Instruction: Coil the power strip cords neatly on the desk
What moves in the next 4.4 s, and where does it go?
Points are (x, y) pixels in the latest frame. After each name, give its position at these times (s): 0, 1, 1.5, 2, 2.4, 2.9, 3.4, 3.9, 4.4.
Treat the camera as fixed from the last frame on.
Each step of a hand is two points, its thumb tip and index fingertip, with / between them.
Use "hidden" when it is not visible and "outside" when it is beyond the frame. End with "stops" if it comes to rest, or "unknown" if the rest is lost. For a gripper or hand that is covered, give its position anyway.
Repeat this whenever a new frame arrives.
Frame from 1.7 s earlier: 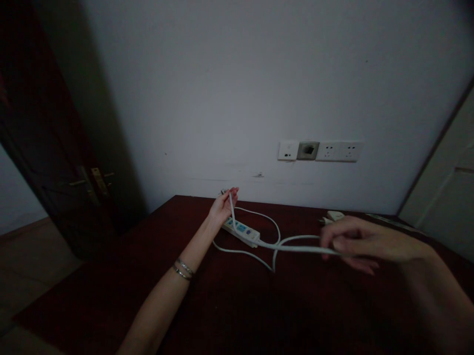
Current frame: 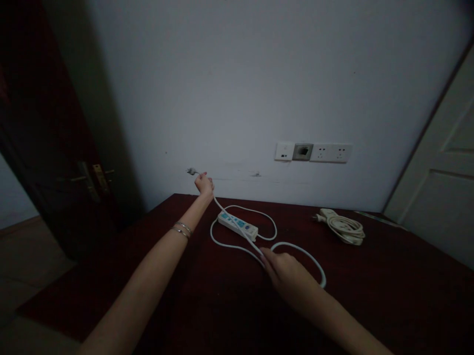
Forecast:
white and blue power strip with cord: (238, 226) (237, 225) (243, 228) (258, 230) (258, 228) (263, 226) (262, 221) (263, 219) (263, 217)
left hand: (206, 171)/(207, 171) (238, 168)/(240, 165) (225, 207)/(227, 200) (218, 201)/(218, 191) (229, 192)/(231, 193) (254, 208)/(256, 215) (251, 204)/(257, 202) (256, 191)/(262, 192) (245, 178)/(250, 176)
right hand: (266, 262)/(259, 258) (242, 239)/(250, 228) (259, 240)/(258, 227) (278, 231)/(266, 221) (272, 213)/(264, 202) (264, 200)/(258, 197) (278, 190)/(277, 200) (325, 176)/(318, 177) (292, 186)/(286, 189)

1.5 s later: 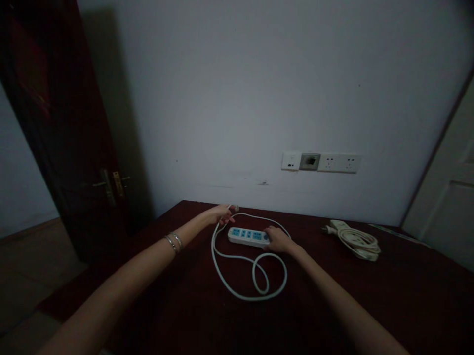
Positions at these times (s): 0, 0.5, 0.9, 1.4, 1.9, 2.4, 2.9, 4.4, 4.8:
white and blue power strip with cord: (250, 237) (265, 239) (265, 238) (270, 235) (270, 230) (270, 227) (270, 226) (271, 226) (268, 235)
left hand: (232, 215)/(234, 208) (225, 208)/(225, 199) (237, 200)/(238, 200) (261, 217)/(263, 223) (258, 212)/(264, 211) (263, 200)/(269, 201) (252, 186)/(258, 185) (259, 230)/(273, 226) (266, 233)/(278, 240)
right hand: (266, 251)/(265, 236) (286, 241)/(274, 231) (279, 223)/(271, 211) (271, 209)/(265, 205) (285, 200)/(284, 210) (333, 187)/(325, 188) (299, 196)/(293, 199) (301, 194)/(297, 201) (301, 193)/(297, 200)

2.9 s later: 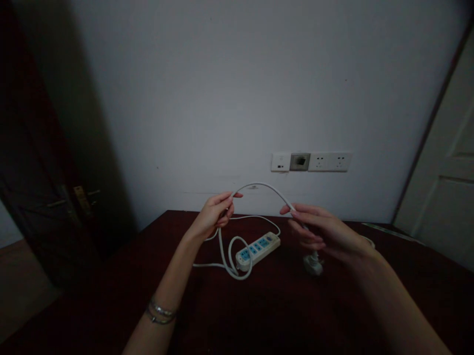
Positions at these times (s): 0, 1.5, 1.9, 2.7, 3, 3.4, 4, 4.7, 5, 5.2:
white and blue power strip with cord: (258, 250) (257, 255) (258, 255) (256, 244) (255, 243) (249, 243) (247, 246) (249, 245) stops
left hand: (235, 200)/(242, 197) (250, 243)/(265, 237) (257, 246)/(270, 253) (251, 251)/(246, 239) (250, 247)/(250, 236) (255, 277)/(271, 272) (264, 288)/(269, 280) (192, 221)/(184, 234) (193, 246)/(182, 253) (190, 249)/(180, 255)
right hand: (289, 212)/(283, 215) (291, 210)/(288, 220) (292, 210)/(287, 219) (296, 209)/(292, 217) (295, 207)/(291, 215) (331, 189)/(328, 194) (340, 190)/(329, 188) (444, 215)/(435, 193) unknown

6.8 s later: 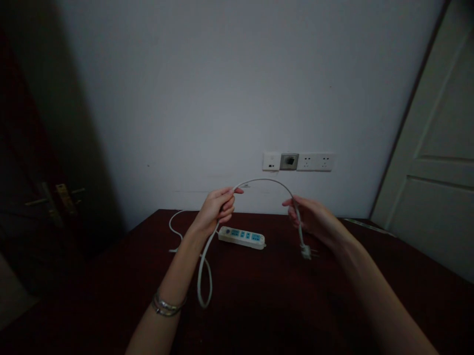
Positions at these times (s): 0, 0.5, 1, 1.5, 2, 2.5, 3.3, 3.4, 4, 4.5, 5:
left hand: (236, 191)/(242, 192) (233, 188)/(240, 185) (267, 228)/(272, 231) (224, 236)/(223, 238) (244, 212)/(248, 212) (262, 210)/(263, 202) (272, 231)/(269, 233) (269, 226)/(264, 234) (258, 221)/(257, 230) (252, 213)/(250, 225) (262, 228)/(263, 226)
right hand: (292, 197)/(286, 206) (271, 207)/(267, 230) (307, 202)/(301, 190) (302, 199)/(292, 207) (283, 209)/(273, 223) (264, 220)/(263, 235) (272, 204)/(271, 215) (272, 204)/(278, 219) (274, 205)/(271, 210) (281, 202)/(268, 201) (274, 202)/(264, 203)

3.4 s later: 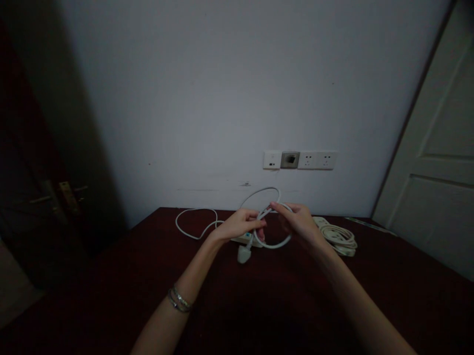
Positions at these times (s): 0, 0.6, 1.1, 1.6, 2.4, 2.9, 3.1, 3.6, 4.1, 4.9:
white and blue power strip with cord: (246, 239) (247, 236) (243, 235) (248, 238) (248, 238) (245, 237) (246, 236) (253, 238) (238, 233) (242, 235)
left hand: (269, 224)/(263, 232) (258, 220)/(257, 228) (251, 211)/(249, 223) (261, 226)/(262, 225) (261, 222)/(260, 224) (257, 220)/(258, 210) (254, 215)/(257, 213) (256, 215)/(265, 216) (287, 256)/(279, 261) (231, 205)/(233, 211)
right hand: (272, 202)/(277, 217) (274, 203)/(270, 209) (280, 200)/(268, 200) (273, 200)/(264, 201) (268, 212)/(267, 217) (266, 212)/(269, 221) (269, 206)/(273, 217) (266, 211)/(264, 223) (292, 195)/(290, 199) (299, 194)/(303, 199)

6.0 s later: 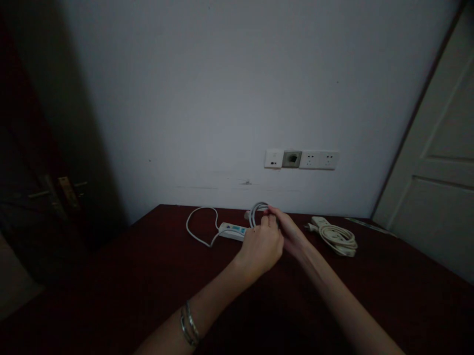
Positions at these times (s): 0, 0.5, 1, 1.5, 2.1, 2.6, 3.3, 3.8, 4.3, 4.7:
white and blue power strip with cord: (236, 232) (247, 235) (249, 235) (254, 236) (243, 234) (236, 231) (244, 235) (249, 236) stops
left hand: (278, 230)/(275, 221) (254, 204)/(248, 207) (268, 214)/(265, 222) (259, 243)/(255, 252) (233, 202)/(236, 207) (270, 218)/(269, 221) (250, 201)/(245, 213) (255, 200)/(253, 215) (259, 203)/(251, 220) (250, 247)/(250, 251)
right hand: (267, 207)/(267, 212) (284, 199)/(291, 212) (282, 200)/(289, 214) (296, 192)/(302, 211) (278, 204)/(286, 218) (269, 209)/(269, 218) (267, 208)/(272, 224) (262, 212)/(268, 221) (268, 204)/(271, 224) (289, 195)/(292, 214)

